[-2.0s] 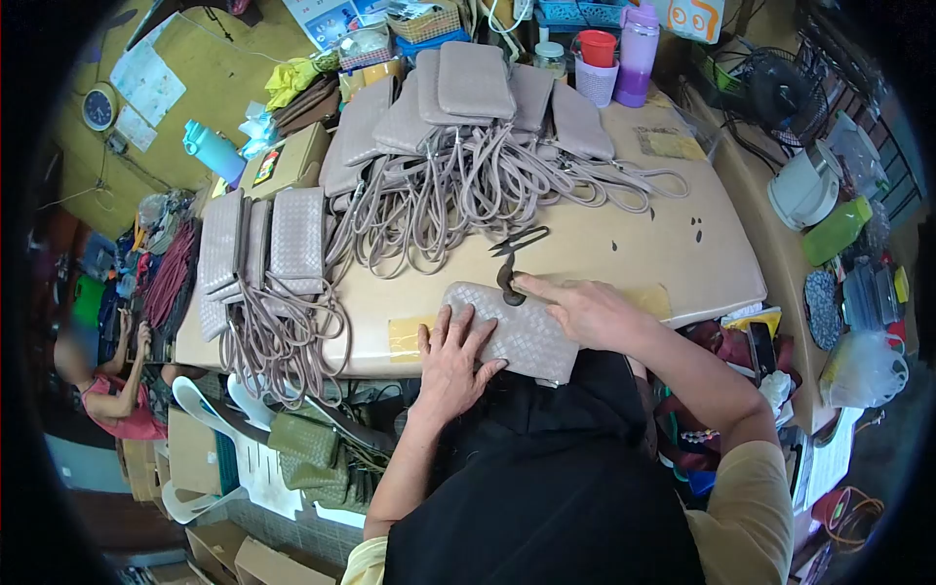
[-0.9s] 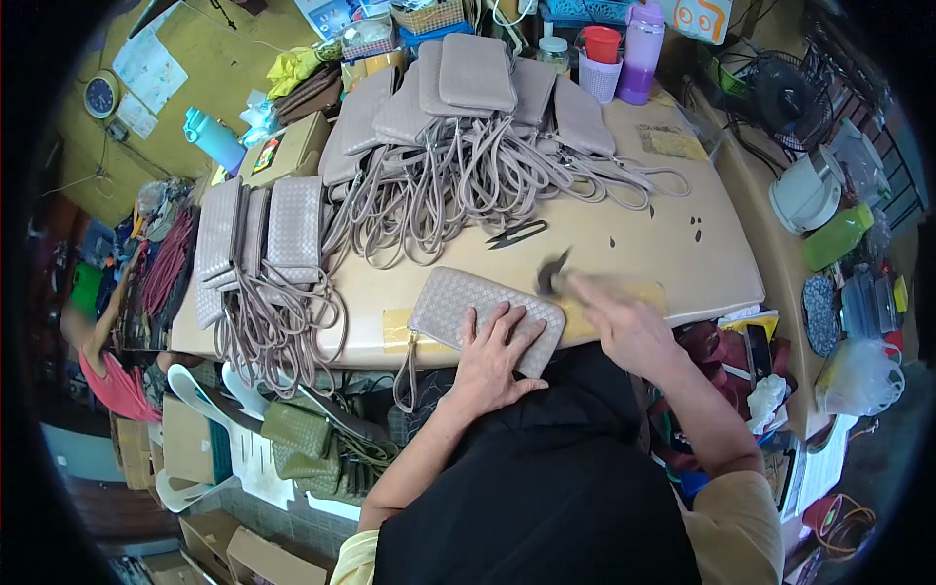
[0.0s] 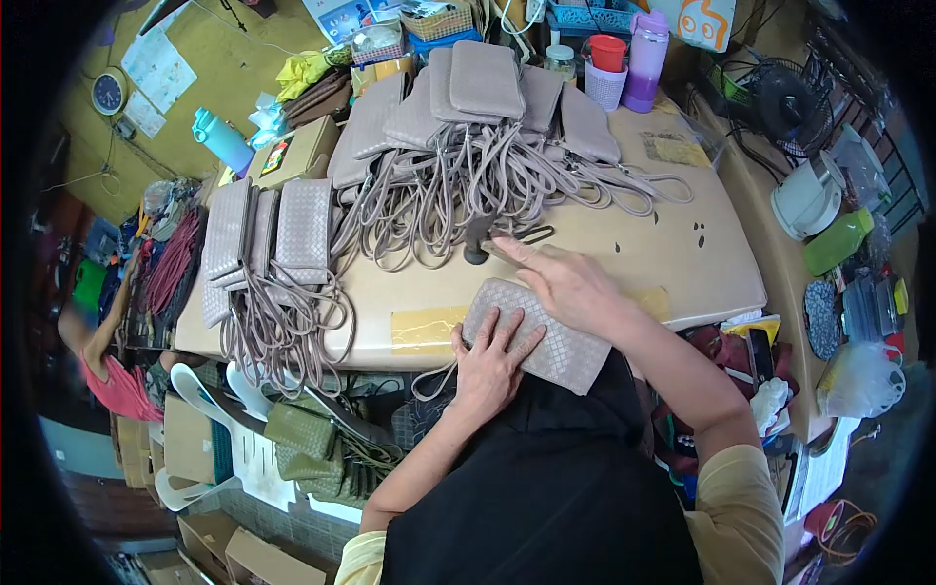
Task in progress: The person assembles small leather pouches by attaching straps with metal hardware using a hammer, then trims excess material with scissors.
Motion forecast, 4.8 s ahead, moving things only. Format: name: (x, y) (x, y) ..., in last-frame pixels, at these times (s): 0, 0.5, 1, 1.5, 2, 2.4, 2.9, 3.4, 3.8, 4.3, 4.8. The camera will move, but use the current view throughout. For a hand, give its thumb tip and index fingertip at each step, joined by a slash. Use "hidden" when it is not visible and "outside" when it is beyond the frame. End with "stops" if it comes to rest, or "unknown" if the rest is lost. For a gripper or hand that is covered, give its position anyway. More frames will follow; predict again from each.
taupe woven leather pouch with strap: (538, 338) (544, 336) (538, 343) (538, 276) (454, 296) (262, 223) (286, 216) (294, 228) stops
taupe woven leather pouch with strap: (486, 79) (486, 79) (486, 79) (486, 79) (486, 79) (486, 79) (486, 79) (486, 79) (489, 79) (461, 149) (504, 298)
wooden-handled hammer: (503, 253) (599, 279) (631, 273) (628, 245) stops
black thread snips: (529, 235) (529, 235) (529, 235) (529, 235) (529, 235) (529, 235) (500, 231) (514, 232) (547, 218) (622, 213) (601, 320)
left hand: (514, 370)/(542, 329) (516, 368)/(541, 328) (471, 346)/(486, 326) (500, 375)/(520, 344) (412, 349)/(422, 345) (268, 269)/(276, 267) (336, 260)/(314, 224) (393, 145)/(390, 138) (469, 84)/(446, 76) (424, 199)/(416, 183) (431, 291)/(427, 260)
right hand: (529, 284)/(502, 256) (614, 311)/(589, 274) (636, 296)/(624, 263) (512, 326)/(512, 298) (503, 361)/(497, 325) (618, 276)/(614, 253) (530, 269)/(523, 250) (520, 253)/(535, 247) (531, 246)/(536, 239) (522, 276)/(547, 216) (585, 327)/(582, 298)

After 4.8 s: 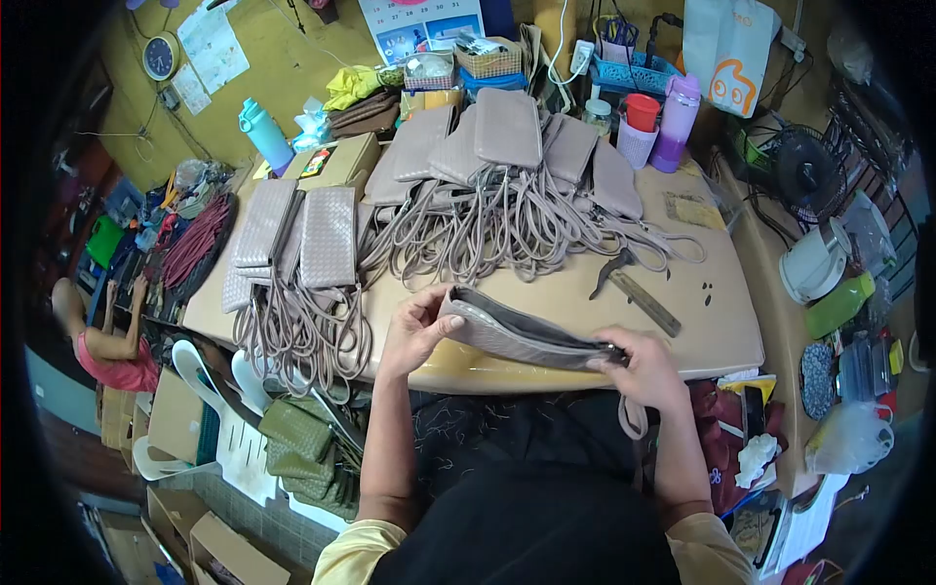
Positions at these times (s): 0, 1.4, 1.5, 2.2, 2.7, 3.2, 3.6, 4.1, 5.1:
taupe woven leather pouch with strap: (524, 332) (524, 401) (512, 404) (520, 384) (519, 399) (529, 365) (551, 340) (539, 313) (531, 326)
black thread snips: (616, 354) (630, 337) (617, 334) (590, 343) (586, 358) (612, 357) (641, 335) (601, 347) (555, 303)
left hand: (458, 317)/(457, 288) (548, 362)/(552, 327) (543, 353)/(538, 329) (546, 342)/(531, 302) (532, 349)/(531, 326) (511, 326)/(512, 322) (532, 342)/(522, 306) (511, 320)/(505, 273) (492, 295)/(497, 302)
right hand: (593, 368)/(594, 341) (565, 351)/(568, 333) (562, 348)/(567, 332) (535, 350)/(535, 317) (535, 350)/(533, 319) (555, 340)/(556, 315) (572, 314)/(581, 298) (561, 310)/(565, 290) (546, 328)/(550, 295)

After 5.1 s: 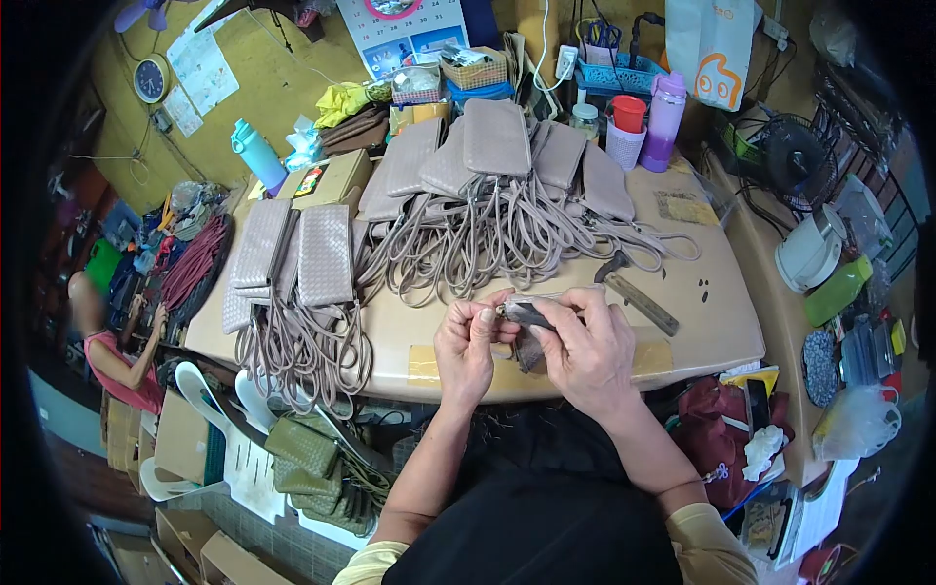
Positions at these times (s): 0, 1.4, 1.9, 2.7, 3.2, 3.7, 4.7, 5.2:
taupe woven leather pouch with strap: (526, 333) (545, 420) (526, 400) (513, 390) (504, 375) (498, 378) (510, 380) (538, 403)
black thread snips: (529, 314) (583, 343) (583, 342) (550, 331) (644, 329) (574, 344) (557, 358) (571, 350)
left hand: (487, 306)/(492, 312) (462, 326)/(530, 327) (499, 324)/(507, 328) (506, 332)/(496, 320) (521, 344)/(519, 324) (528, 333)/(520, 340) (519, 337)/(534, 311) (509, 355)/(512, 352)
right hand: (541, 334)/(543, 302) (539, 354)/(528, 305) (551, 340)/(549, 356) (546, 338)/(545, 321) (629, 346)/(640, 317) (570, 354)/(575, 334) (544, 355)/(555, 325) (567, 354)/(554, 344)

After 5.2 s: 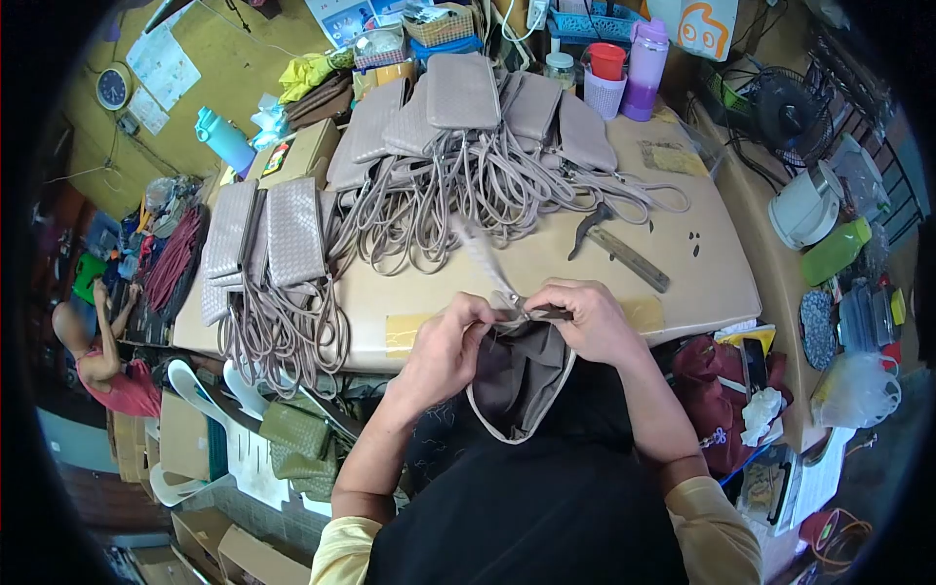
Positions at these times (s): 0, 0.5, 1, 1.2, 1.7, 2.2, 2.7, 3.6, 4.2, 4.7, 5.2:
black thread snips: (551, 313) (564, 295) (546, 285) (541, 295) (538, 318) (554, 308) (564, 303) (565, 307) (563, 312) (561, 326) (586, 296)
left hand: (483, 322)/(486, 319) (502, 326)/(507, 313) (516, 334)/(521, 317) (506, 325)/(503, 322) (500, 311)/(502, 320) (503, 313)/(502, 317) (499, 344)/(508, 329) (491, 329)/(507, 327) (490, 326)/(501, 316) (492, 320)/(498, 312) (486, 322)/(493, 317)
right hand: (547, 318)/(533, 307) (536, 304)/(533, 321) (519, 296)/(523, 305) (515, 309)/(517, 318) (533, 331)/(542, 311) (534, 306)/(547, 302) (534, 311)/(540, 316) (539, 307)/(531, 318) (531, 325)/(536, 322) (534, 333)/(530, 324) (557, 290)/(563, 292)

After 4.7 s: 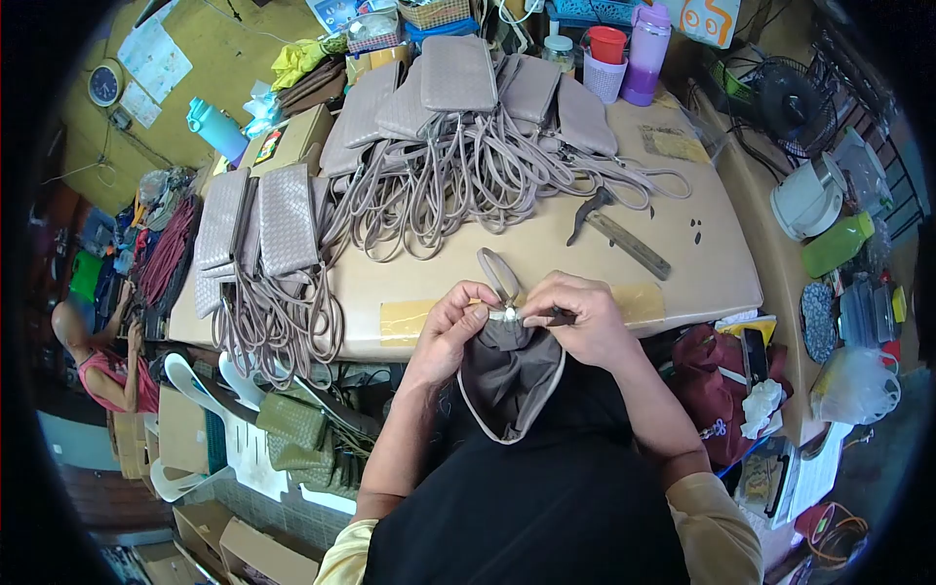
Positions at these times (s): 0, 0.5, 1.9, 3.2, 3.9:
taupe woven leather pouch with strap: (510, 374) (505, 371) (502, 343) (470, 301) (488, 318)
black thread snips: (560, 314) (585, 283) (580, 305) (601, 302) (555, 327)
left hand: (488, 308)/(495, 300) (482, 310)/(489, 304) (469, 310)/(472, 313) (403, 300)/(393, 273) (517, 309)/(492, 294)
right hand: (532, 321)/(528, 312) (556, 277)/(562, 278) (565, 292)/(558, 274) (549, 305)/(554, 283) (526, 314)/(537, 294)

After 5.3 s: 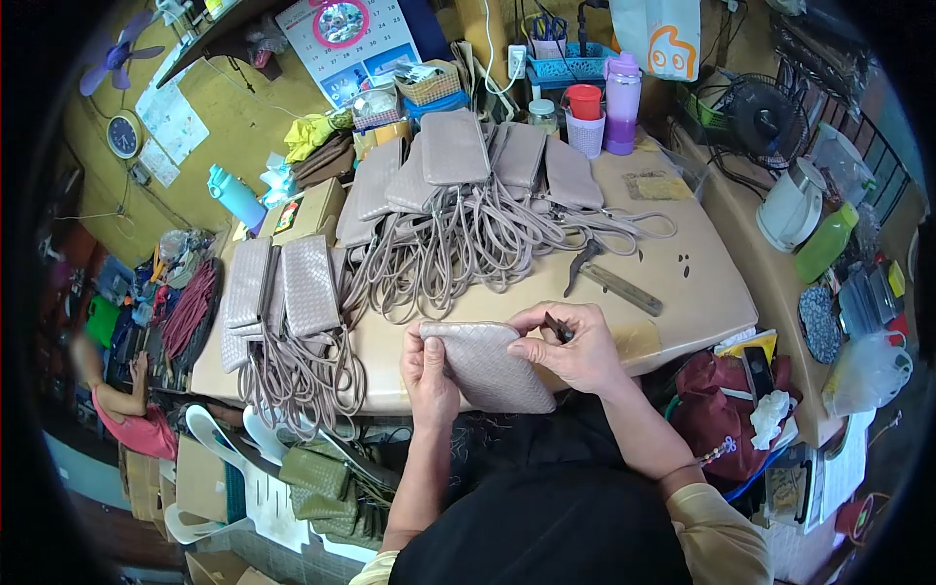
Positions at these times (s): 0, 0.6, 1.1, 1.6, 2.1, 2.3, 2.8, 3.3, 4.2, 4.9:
taupe woven leather pouch with strap: (490, 366) (518, 397) (523, 385) (495, 373) (497, 392) (508, 326) (502, 371) (478, 358) (507, 326) (498, 350)
black thread snips: (557, 328) (542, 343) (557, 313) (522, 289) stops
left hand: (433, 337)/(435, 324) (500, 364)/(496, 348) (467, 348)/(467, 345) (421, 335)/(434, 338) (451, 344)/(456, 346) (377, 338)/(387, 302) (496, 428)/(480, 422) (483, 418)/(451, 411) (438, 367)/(435, 358) (423, 345)/(427, 345)
right hand: (511, 351)/(514, 325) (512, 347)/(507, 342) (547, 326)/(551, 314) (530, 294)/(529, 273) (506, 376)/(498, 362) (528, 321)/(519, 308) (529, 350)/(547, 289) (497, 357)/(498, 349) (594, 323)/(596, 307) (566, 311)/(559, 328)

